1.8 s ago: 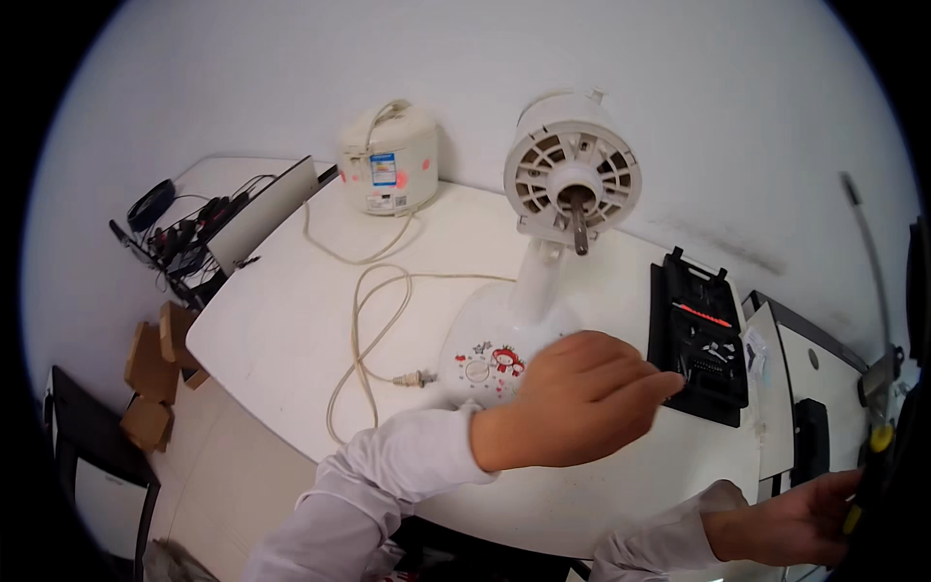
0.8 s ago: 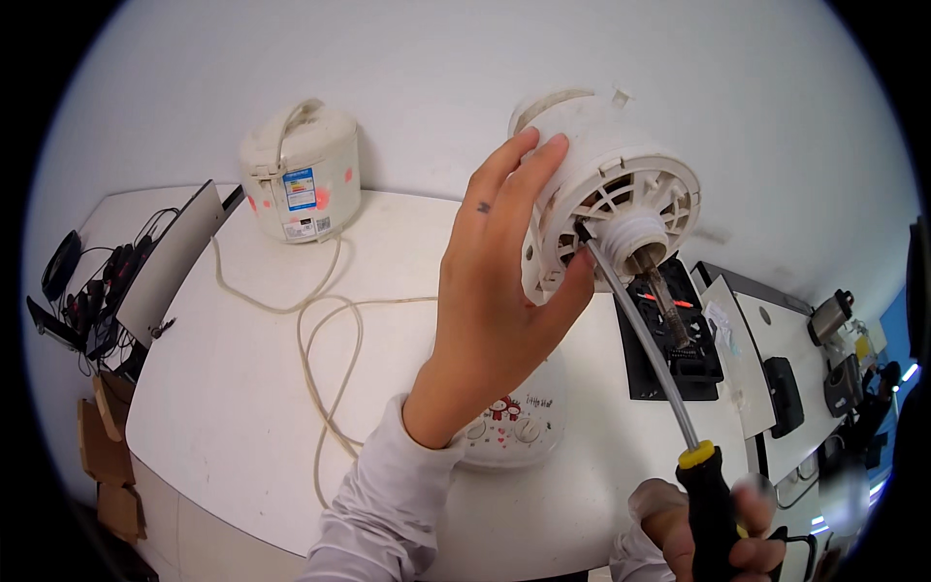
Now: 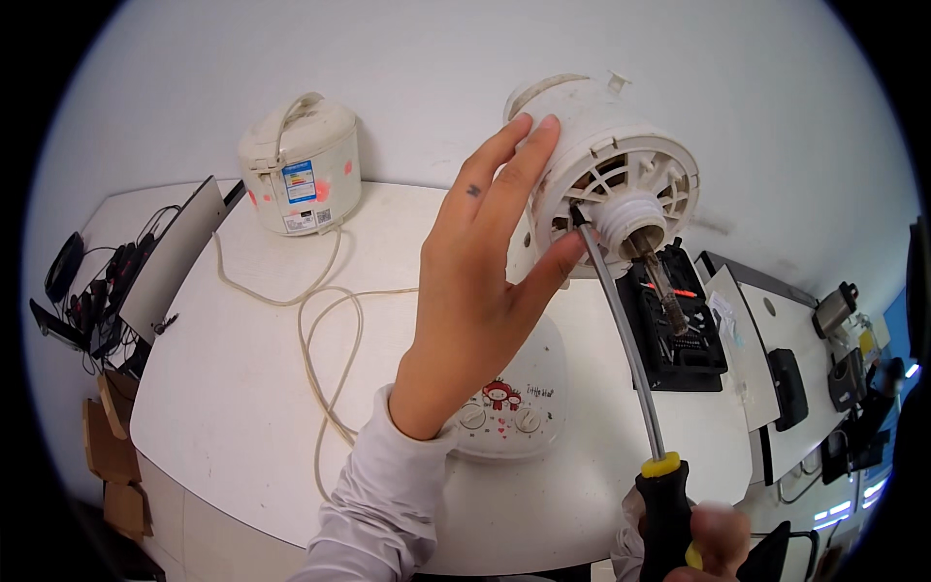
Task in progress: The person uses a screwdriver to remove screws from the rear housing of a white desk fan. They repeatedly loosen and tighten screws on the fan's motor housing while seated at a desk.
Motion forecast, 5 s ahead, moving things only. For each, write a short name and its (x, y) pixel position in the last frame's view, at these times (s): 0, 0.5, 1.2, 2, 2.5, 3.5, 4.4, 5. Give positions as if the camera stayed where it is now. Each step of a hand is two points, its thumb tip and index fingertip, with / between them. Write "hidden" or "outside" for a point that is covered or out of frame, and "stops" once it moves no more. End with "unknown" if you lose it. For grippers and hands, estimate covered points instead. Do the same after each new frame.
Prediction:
black and yellow screwdriver: (647, 407) (641, 401) (636, 400) (623, 398) (648, 394) (665, 413) (674, 420) (689, 406)
left hand: (574, 237)/(554, 128) (573, 233)/(552, 129) (564, 230)/(548, 125) (561, 228)/(546, 128) (543, 229)/(543, 126) (675, 549)/(711, 491) (697, 528)/(718, 508) (717, 529)/(746, 496)

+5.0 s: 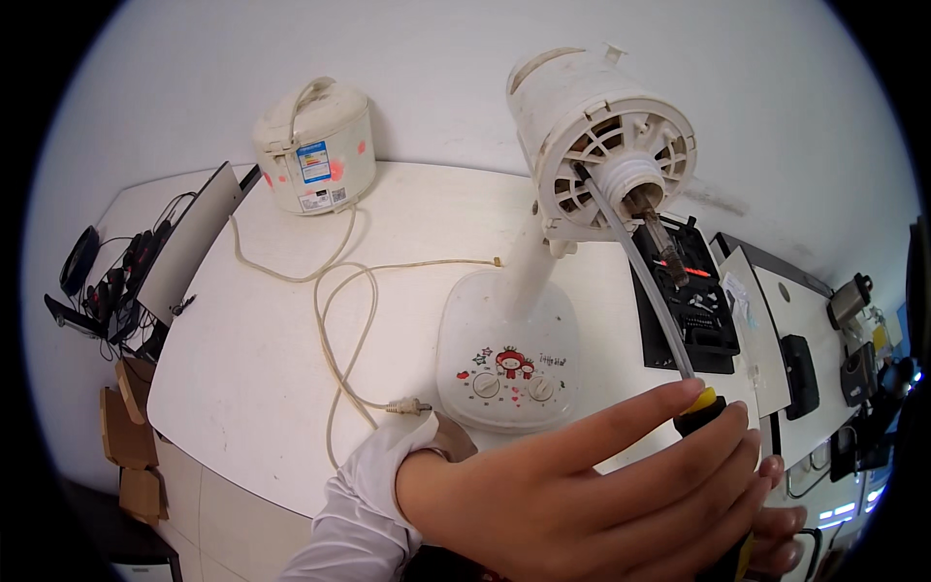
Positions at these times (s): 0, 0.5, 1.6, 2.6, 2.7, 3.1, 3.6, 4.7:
black and yellow screwdriver: (687, 372) (695, 379) (677, 380) (686, 378) (657, 364) (687, 370) (640, 379) (626, 377)
left hand: (713, 505)/(743, 471) (723, 431)/(761, 435) (673, 448)/(723, 411) (661, 454)/(704, 399) (649, 448)/(697, 390) (654, 454)/(715, 398) (644, 363)/(669, 316) (656, 364)/(636, 349)
right hand: outside outside outside (635, 555)/outside (631, 543)/outside (646, 557)/outside (601, 528)/(632, 579) (586, 529)/(632, 570)

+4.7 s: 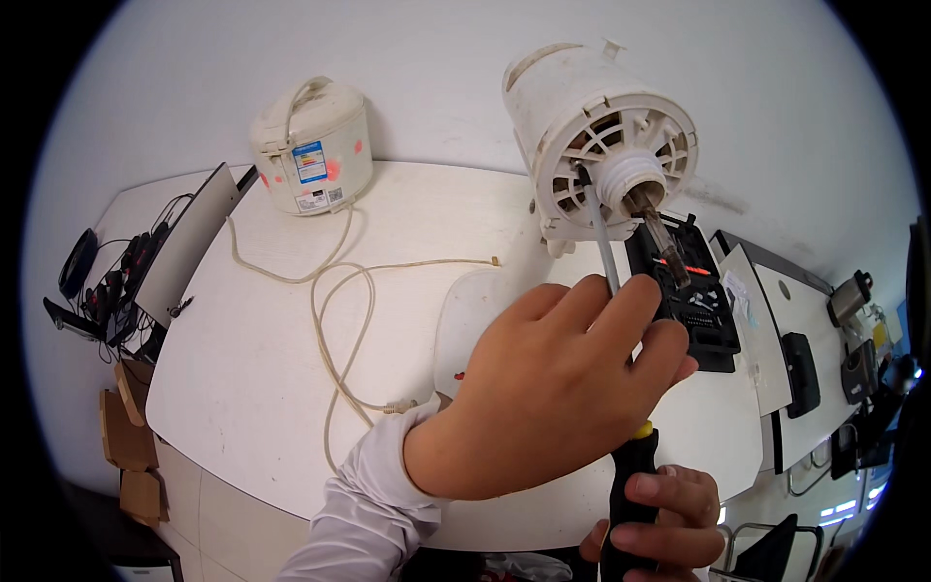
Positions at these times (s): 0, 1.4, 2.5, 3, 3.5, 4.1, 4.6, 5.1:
black and yellow screwdriver: (627, 378) (618, 371) (644, 372) (637, 363) (630, 347) (633, 338) (663, 397) (634, 365)
small metal screw: hidden hidden (587, 163) (571, 159) (564, 166) hidden hidden hidden
left hand: (658, 365)/(637, 349) (647, 368)/(627, 347) (552, 189)/(559, 166) (571, 180)/(578, 163) (547, 182)/(547, 166) (511, 216)/(511, 193) (409, 529)/(415, 529) (499, 512)/(502, 498)
right hand: (587, 534)/(633, 575) (587, 550)/(623, 580) (608, 540)/(654, 575) (615, 529)/(654, 564) (614, 469)/(663, 521) (621, 498)/(644, 522) (644, 477)/(655, 527) (633, 419)/(646, 439)

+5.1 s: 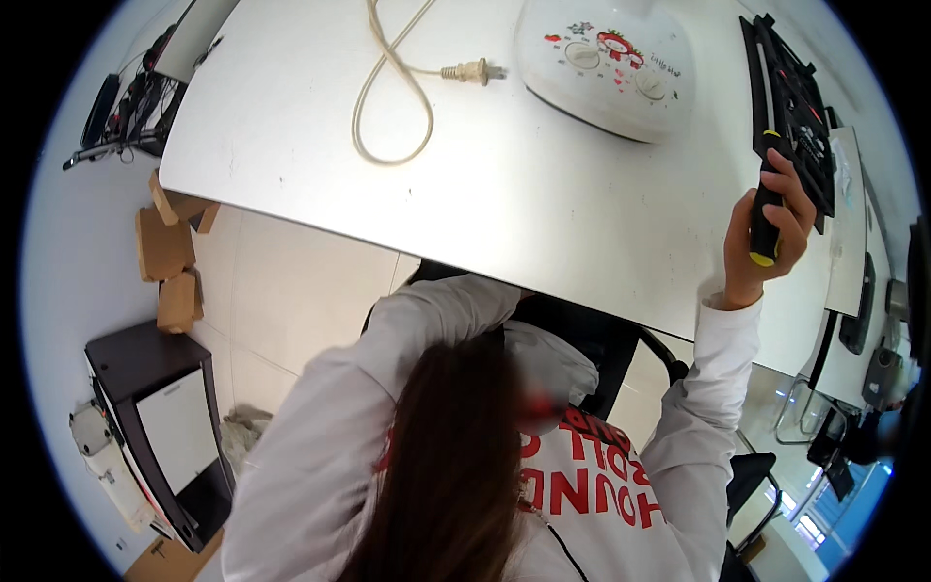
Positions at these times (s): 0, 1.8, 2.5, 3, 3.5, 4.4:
black and yellow screwdriver: (770, 109) (790, 285) stops
left hand: (545, 278)/(552, 263) (762, 158)/(765, 152) (760, 155)/(762, 151) (759, 156)/(763, 159) (759, 160)/(763, 162) (761, 147)/(763, 142)
right hand: (751, 183)/(771, 205) (780, 347)/(791, 346) (780, 354)/(791, 350) stops

